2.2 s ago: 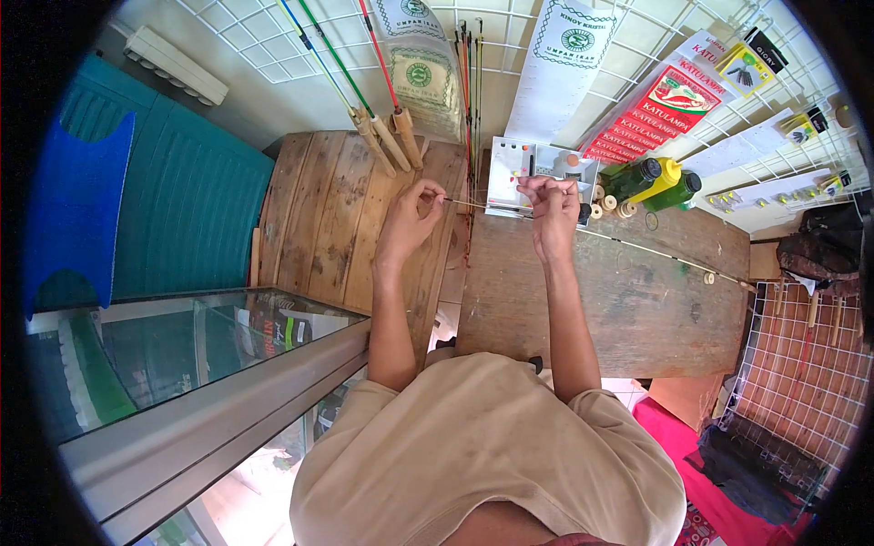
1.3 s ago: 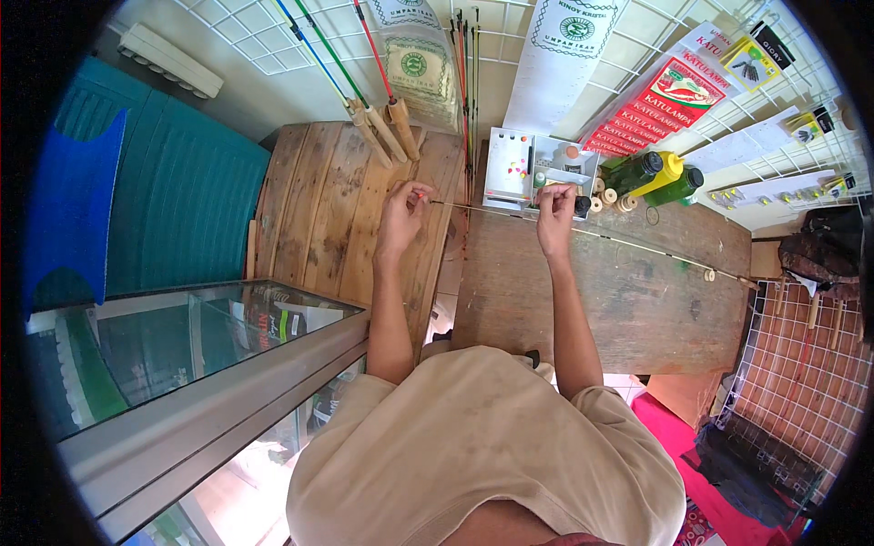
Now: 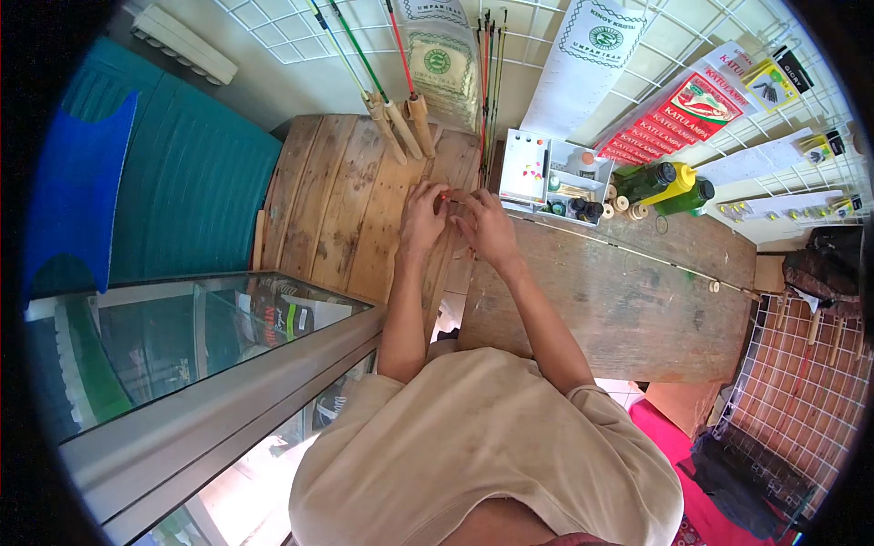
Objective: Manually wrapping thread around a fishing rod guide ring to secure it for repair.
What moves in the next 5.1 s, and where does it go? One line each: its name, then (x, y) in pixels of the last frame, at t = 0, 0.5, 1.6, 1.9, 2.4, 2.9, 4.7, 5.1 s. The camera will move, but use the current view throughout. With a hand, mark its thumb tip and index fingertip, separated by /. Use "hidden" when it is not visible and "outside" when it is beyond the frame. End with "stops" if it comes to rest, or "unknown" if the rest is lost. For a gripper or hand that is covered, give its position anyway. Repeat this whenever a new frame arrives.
thin pale fishing rod with wooden handle: (619, 247) (620, 246) (625, 248) (625, 250) (625, 249) (625, 248) (655, 259) (652, 258)
left hand: (444, 203)/(449, 189) (442, 199)/(445, 189) (441, 200)/(447, 187) (441, 197)/(449, 189) (442, 200)/(451, 190) (473, 207)/(482, 199) (547, 225)/(549, 214) (551, 213)/(555, 200)
right hand: (463, 213)/(464, 199) (501, 196)/(499, 196) (515, 201)/(512, 197) (519, 202)/(516, 201) (524, 204)/(523, 205) (526, 209)/(522, 206) (583, 215)/(577, 210) (549, 215)/(547, 211)

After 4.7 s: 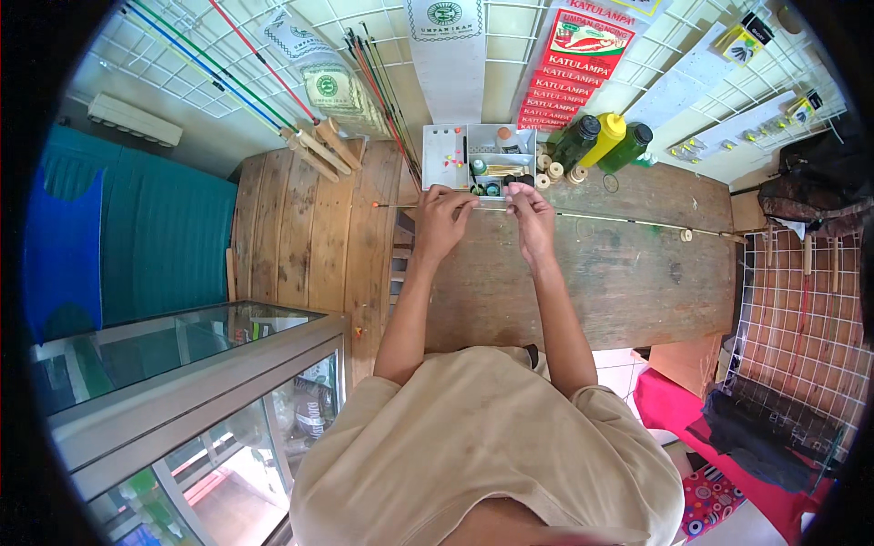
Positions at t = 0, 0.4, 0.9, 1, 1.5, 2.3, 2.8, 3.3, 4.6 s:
left hand: (477, 207)/(477, 196) (477, 195)/(479, 181) (447, 200)/(449, 196) (447, 202)/(449, 198) (449, 214)/(451, 208) stops
right hand: (512, 189)/(507, 186) (480, 198)/(478, 194) (481, 215)/(480, 205) (481, 213)/(480, 202) (484, 223)/(481, 217) stops

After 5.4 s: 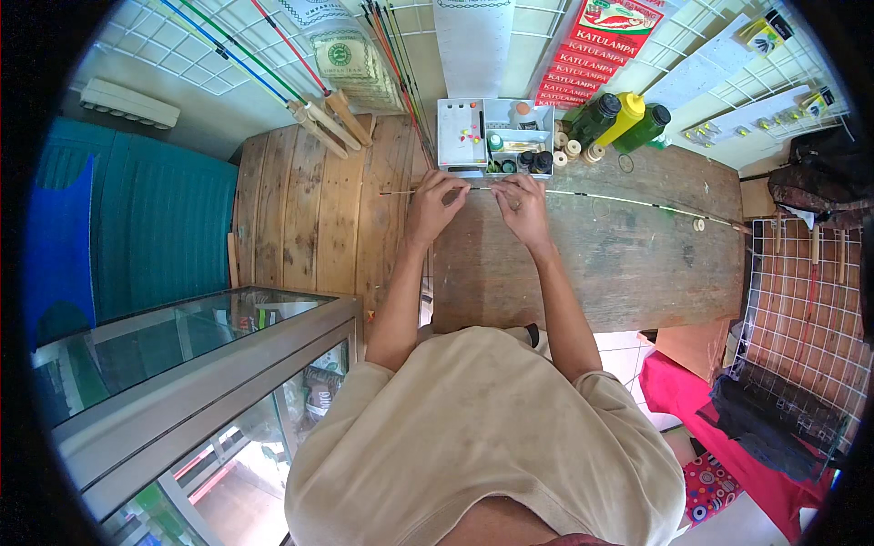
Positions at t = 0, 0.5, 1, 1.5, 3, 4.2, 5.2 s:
left hand: (466, 193)/(463, 186) (467, 191)/(466, 185) (474, 193)/(471, 188) (473, 192)/(472, 187) (475, 203)/(472, 198) (487, 211)/(486, 199) (500, 185)/(498, 178)
right hand: (498, 195)/(495, 188) (497, 195)/(494, 188) (490, 199)/(489, 185) (488, 195)/(487, 188) (526, 177)/(527, 177) (558, 162)/(558, 163) (543, 173)/(545, 171)

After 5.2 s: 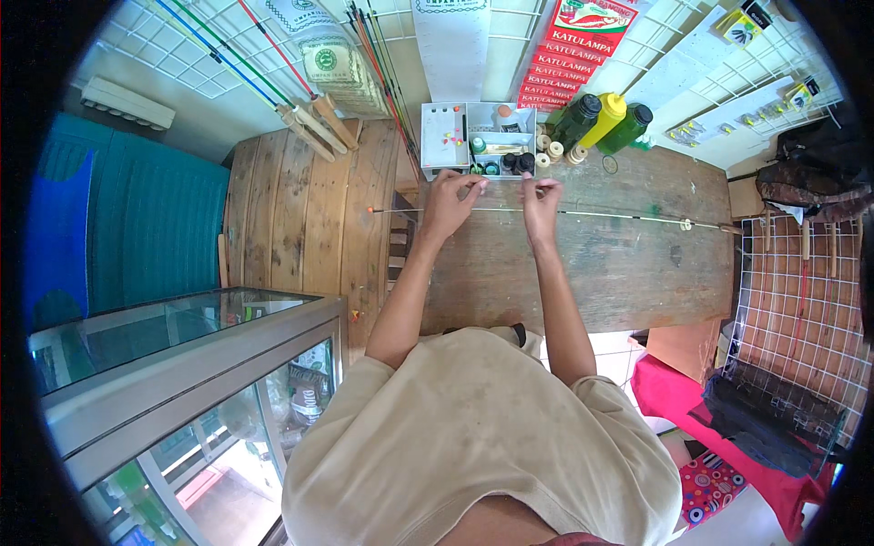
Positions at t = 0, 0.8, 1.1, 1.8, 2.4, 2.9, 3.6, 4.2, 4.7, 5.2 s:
left hand: (483, 187)/(481, 180) (475, 199)/(472, 189) (452, 214)/(450, 205) (454, 211)/(453, 207) (455, 210)/(454, 207) (454, 212)/(453, 209) (454, 207)/(449, 202) (447, 201)/(446, 200) (449, 198)/(449, 196) (453, 200)/(453, 195)
right hand: (526, 175)/(529, 174) (506, 166)/(497, 163) (508, 163)/(503, 160) (479, 179)/(478, 177) (481, 179)/(480, 177) (479, 181)/(478, 177) (473, 190)/(474, 184) (469, 196)/(468, 193) stops

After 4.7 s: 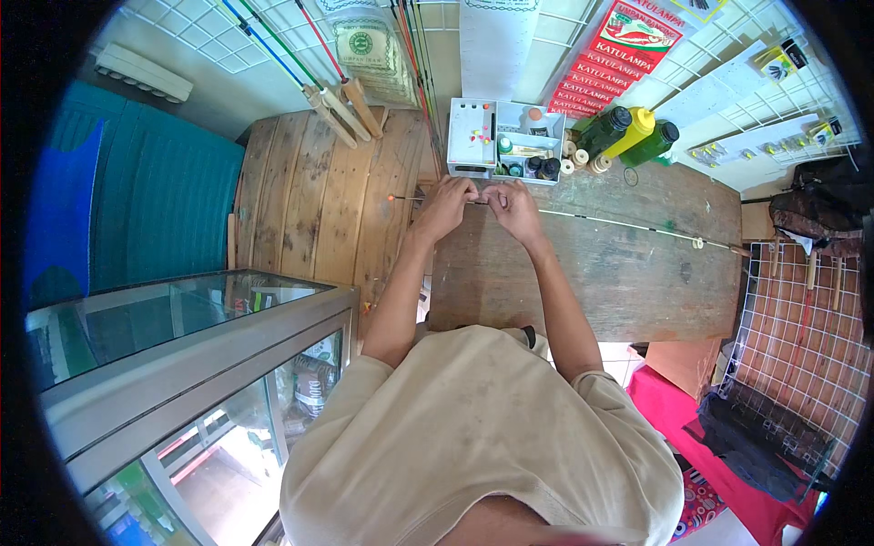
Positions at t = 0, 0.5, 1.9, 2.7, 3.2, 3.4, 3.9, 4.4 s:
left hand: (470, 196)/(470, 193) (474, 197)/(474, 193) (477, 202)/(473, 193) (477, 195)/(473, 183) (466, 195)/(473, 183) (466, 197)/(473, 190) (487, 207)/(486, 194) (484, 200)/(482, 197)
right hand: (488, 198)/(486, 194) (488, 198)/(484, 195) (499, 193)/(496, 173) (491, 189)/(490, 185) (517, 191)/(512, 187) (531, 188)/(524, 184) (555, 185)/(549, 181) (514, 196)/(507, 175)

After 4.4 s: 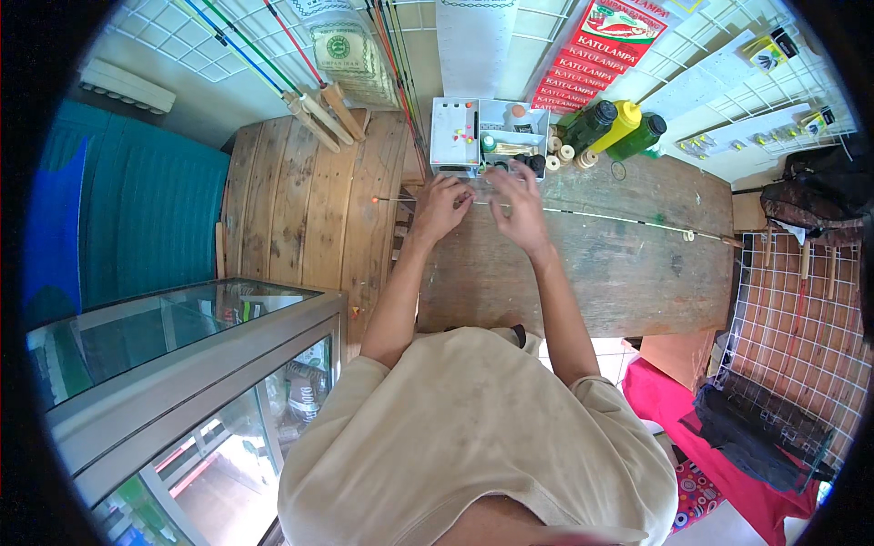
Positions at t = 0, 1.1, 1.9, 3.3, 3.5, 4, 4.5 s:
thin pale fishing rod with wooden handle: (598, 216) (598, 216) (598, 217) (596, 216) (551, 209) (585, 214) (572, 219)
left hand: (471, 199)/(469, 196) (455, 204)/(454, 201) (465, 207)/(463, 192) (517, 208)/(520, 198) (556, 215)/(558, 207) (627, 228)/(631, 216) (627, 228)/(625, 224)
right hand: (500, 194)/(493, 174) (498, 194)/(495, 192) (490, 199)/(488, 191) (537, 211)/(533, 202) (571, 220)/(569, 211) (645, 234)/(645, 224) (665, 240)/(669, 223)

